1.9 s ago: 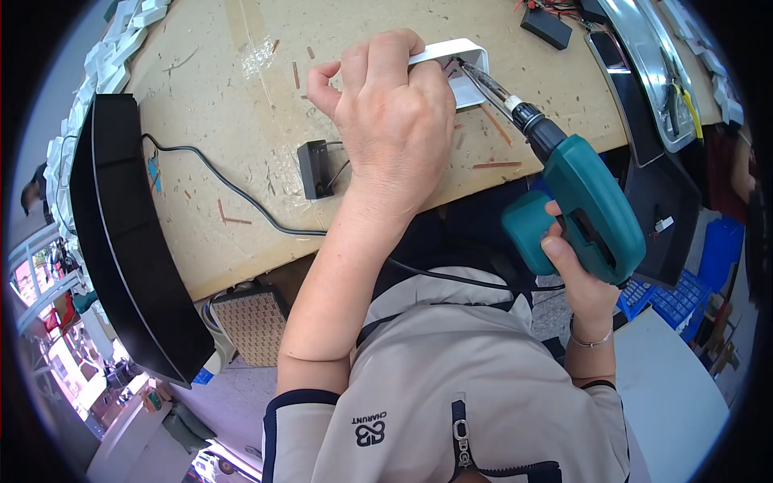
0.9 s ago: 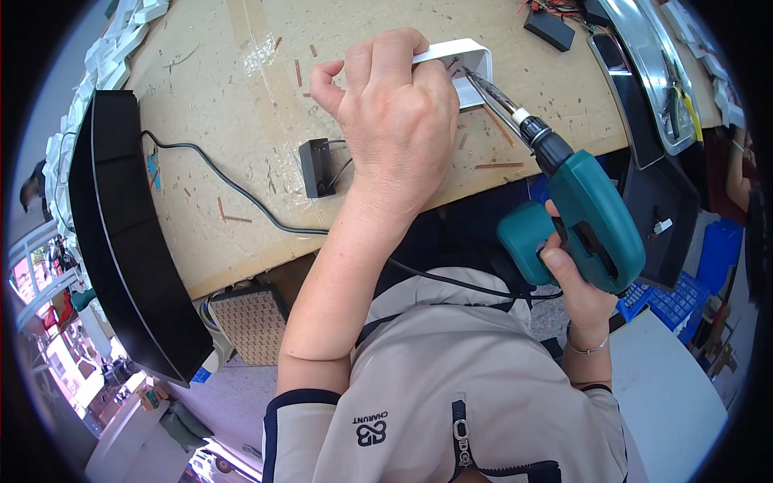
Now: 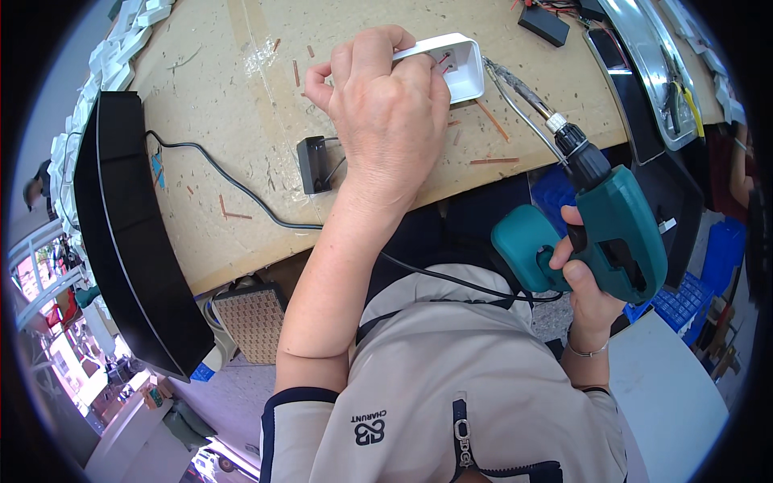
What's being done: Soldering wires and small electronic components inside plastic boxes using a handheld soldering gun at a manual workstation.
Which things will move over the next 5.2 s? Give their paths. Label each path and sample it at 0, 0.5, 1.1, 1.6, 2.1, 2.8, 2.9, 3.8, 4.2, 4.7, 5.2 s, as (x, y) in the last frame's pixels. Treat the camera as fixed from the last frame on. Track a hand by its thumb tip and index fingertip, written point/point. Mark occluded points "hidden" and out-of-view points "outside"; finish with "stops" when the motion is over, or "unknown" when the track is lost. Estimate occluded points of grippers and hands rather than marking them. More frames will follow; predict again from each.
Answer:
teal soldering gun: (616, 220) (624, 225) (636, 230) (647, 188) (640, 146) (673, 207) (678, 217) (674, 206) (673, 202) (671, 198) (667, 197)
teal soldering gun base: (523, 242) (525, 245) (535, 253) (522, 229) (511, 207) (543, 248) (548, 252) (552, 244) (553, 241) (539, 249) (535, 250)
white plastic box: (447, 68) (440, 68) (223, 1) (237, 58) (250, 56) (250, 56) (250, 56) (250, 56) (250, 56) (265, 62) (255, 65)
black module with wired circuit board: (314, 164) (314, 164) (297, 156) (261, 131) (225, 107) (225, 107) (225, 107) (225, 107) (233, 106) (240, 106) (218, 98)
white plastic box: hidden hidden hidden outside outside outside outside (464, 68) stops
left hand: (428, 73)/(423, 76) (436, 89)/(429, 77) (260, 35)/outside (270, 82)/(251, 35) outside outside outside outside (276, 2)/outside (257, 114)/(247, 92) (250, 83)/(230, 107)
right hand: (565, 262)/(595, 197) (572, 264)/(596, 201) (596, 261)/(620, 201) (613, 229)/(621, 162) (627, 193)/(599, 129) (649, 256)/(642, 178) (652, 263)/(648, 188) unknown

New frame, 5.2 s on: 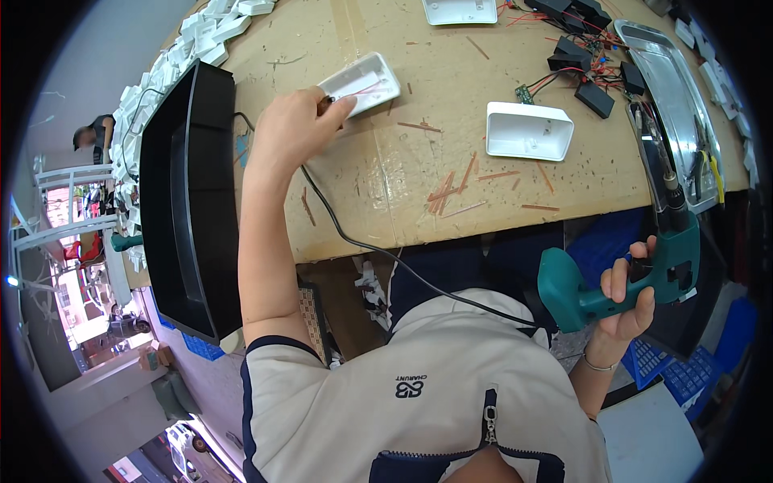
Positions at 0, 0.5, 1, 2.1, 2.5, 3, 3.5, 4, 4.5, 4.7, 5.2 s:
teal soldering gun: (676, 252) (673, 251) (671, 245) (666, 243) (674, 242) (675, 239) (654, 210) (626, 200) (600, 179) (559, 155) (544, 133)
teal soldering gun base: (561, 288) (558, 289) (557, 287) (553, 288) (562, 287) (566, 283) (533, 291) (505, 294) (475, 298) (446, 284) (441, 261)
white plastic box: (359, 86) (355, 74) (343, 79) (310, 84) stops
black module with wired circuit board: (329, 105) (330, 104) (309, 107) (298, 136) stops
black module with wired circuit board: (565, 63) (565, 63) (565, 63) (565, 63) (565, 63) outside (428, 100) (425, 110) (418, 116) (421, 110) (454, 168)
left hand: (356, 100)/(329, 115) (361, 106)/(330, 72) (340, 101)/(311, 67) (306, 96)/(279, 85) (513, 72)/(508, 53) (451, 18)/(445, 13) (397, 118)/(392, 105) (417, 141)/(408, 124) (403, 117)/(405, 117) (402, 112)/(404, 109) (425, 146)/(446, 114)

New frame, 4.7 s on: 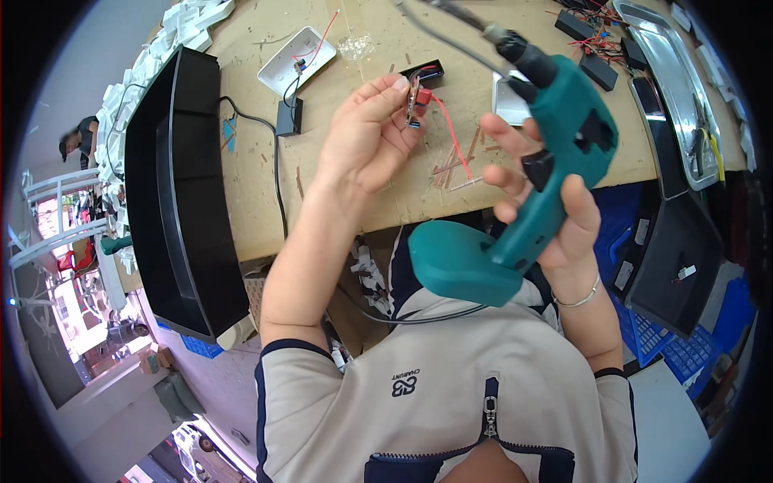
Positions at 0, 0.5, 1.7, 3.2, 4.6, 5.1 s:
teal soldering gun: (572, 121) (555, 98) (551, 87) (604, 143) (635, 130) (669, 159)
teal soldering gun base: (459, 261) (451, 236) (441, 233) (458, 202) (540, 204) (556, 191)
white plastic box: (508, 98) (508, 98) (508, 98) (508, 98) (527, 94) (539, 99)
black module with wired circuit board: (422, 77) (462, 135) (470, 115) (436, 130) (420, 146) (505, 137)
left hand: (400, 81)/(402, 78) (427, 114)/(450, 80) (445, 122)/(448, 98) (427, 132)/(453, 118) (529, 128)/(526, 117) (542, 140)/(536, 136)
right hand: (583, 176)/(519, 111) (574, 142)/(504, 91) (568, 131)/(489, 80) (595, 195)/(557, 105) (648, 154)/(603, 110) (605, 188)/(640, 129)

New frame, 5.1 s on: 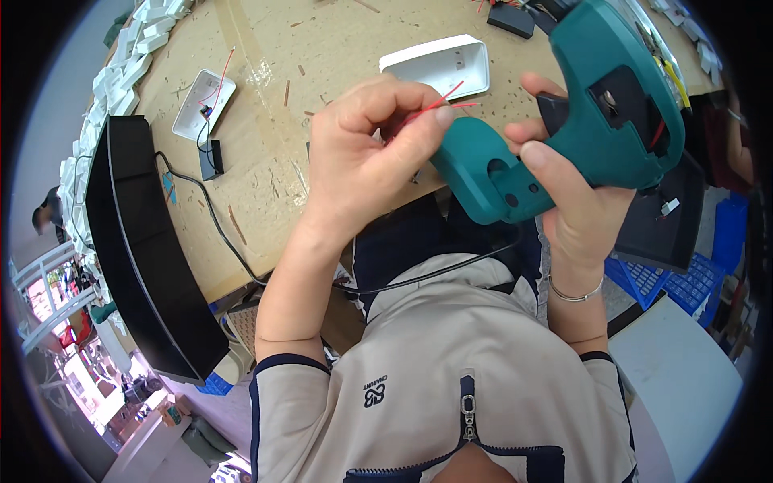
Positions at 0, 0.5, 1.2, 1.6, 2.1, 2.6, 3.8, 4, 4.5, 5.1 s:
teal soldering gun: (609, 94) (600, 96) (600, 226) (588, 208) (584, 186) (578, 176) stops
teal soldering gun base: (473, 167) (476, 175) (522, 251) (517, 241) (513, 229) stops
white plastic box: (437, 68) (437, 68) (453, 64) (455, 63) (455, 62) (453, 60) (457, 60) (456, 60) (456, 60) hidden
black module with wired circuit board: (399, 124) (313, 166) (335, 157) stops
left hand: (442, 114)/(437, 111) (446, 137)/(439, 129) (441, 81)/(435, 79) (448, 77)/(440, 66) (450, 74)/(443, 67) (463, 65)/(452, 63) (449, 74)/(442, 67) stops
right hand: (532, 149)/(566, 68) (512, 147)/(538, 76) (566, 275)/(579, 208) (548, 255)/(566, 194) (542, 233)/(557, 189) (539, 225)/(553, 182) (538, 227)/(556, 186) (536, 230)/(562, 173) (537, 228)/(555, 184) (535, 227)/(554, 183)

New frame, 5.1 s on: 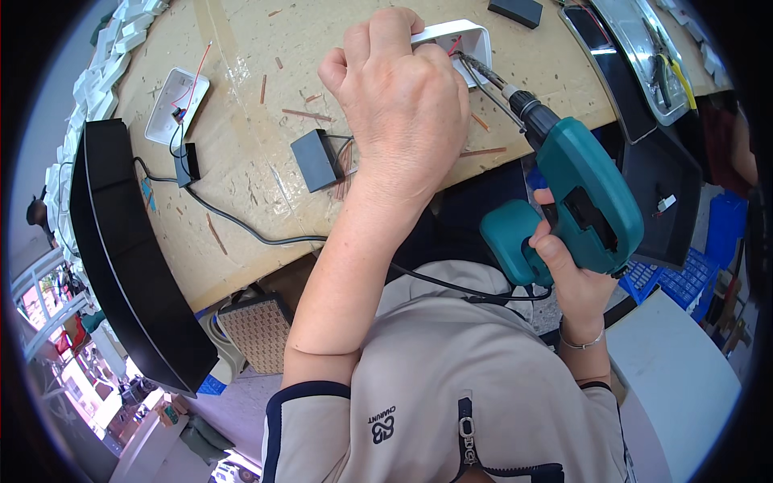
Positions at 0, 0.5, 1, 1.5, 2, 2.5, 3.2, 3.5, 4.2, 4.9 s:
teal soldering gun: (586, 184) (585, 184) (588, 190) (573, 195) (570, 193) (614, 217) (686, 236) (713, 257) (713, 263) (699, 191)
teal soldering gun base: (512, 239) (512, 239) (513, 241) (514, 231) (516, 231) (522, 241) (540, 217) (547, 207) hidden hidden
white plastic box: hidden hidden (456, 51) (455, 51) (457, 51) (454, 50) (425, 67) stops
right hand: (539, 240)/(560, 191) (541, 240)/(564, 190) (539, 248)/(567, 184) (521, 246)/(553, 199) (517, 246)/(556, 189) (547, 266)/(583, 200) (663, 272)/(667, 185) (685, 307)/(693, 194) (699, 281)/(701, 215) (686, 217)/(669, 153)

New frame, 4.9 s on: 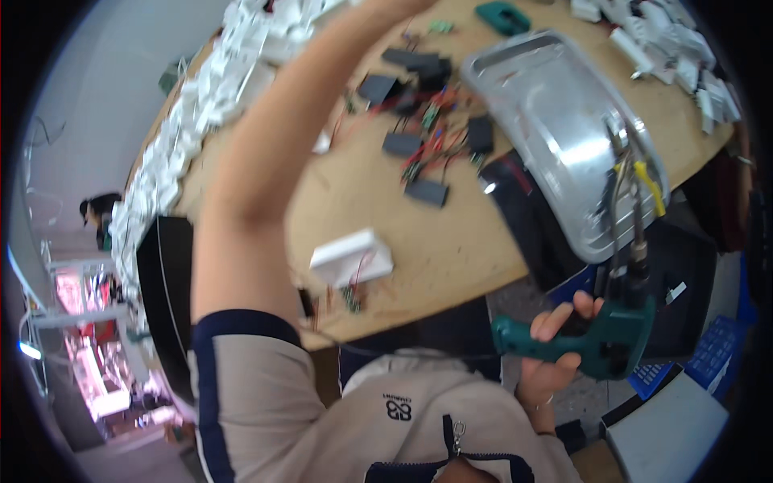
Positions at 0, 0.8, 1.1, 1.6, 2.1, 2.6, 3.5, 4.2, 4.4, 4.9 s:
teal soldering gun: (616, 334) (515, 364) (504, 345) (476, 325) (491, 377) (473, 355) (465, 340) (475, 339) (474, 338) (467, 342)
white plastic box: (351, 260) (370, 244) (368, 248) (358, 251) (375, 246) stops
left hand: outside (364, 267)/(368, 262) (363, 268)/(365, 262) (354, 272)/(358, 268) (362, 249)/(360, 247) stops
right hand: (573, 369)/(593, 293) (464, 394)/(487, 314) (458, 380)/(482, 301) (432, 366)/(462, 286) (437, 409)/(474, 350) (427, 390)/(459, 340) (428, 370)/(441, 345) (430, 375)/(456, 340) (430, 374)/(456, 340) (427, 375)/(445, 351)

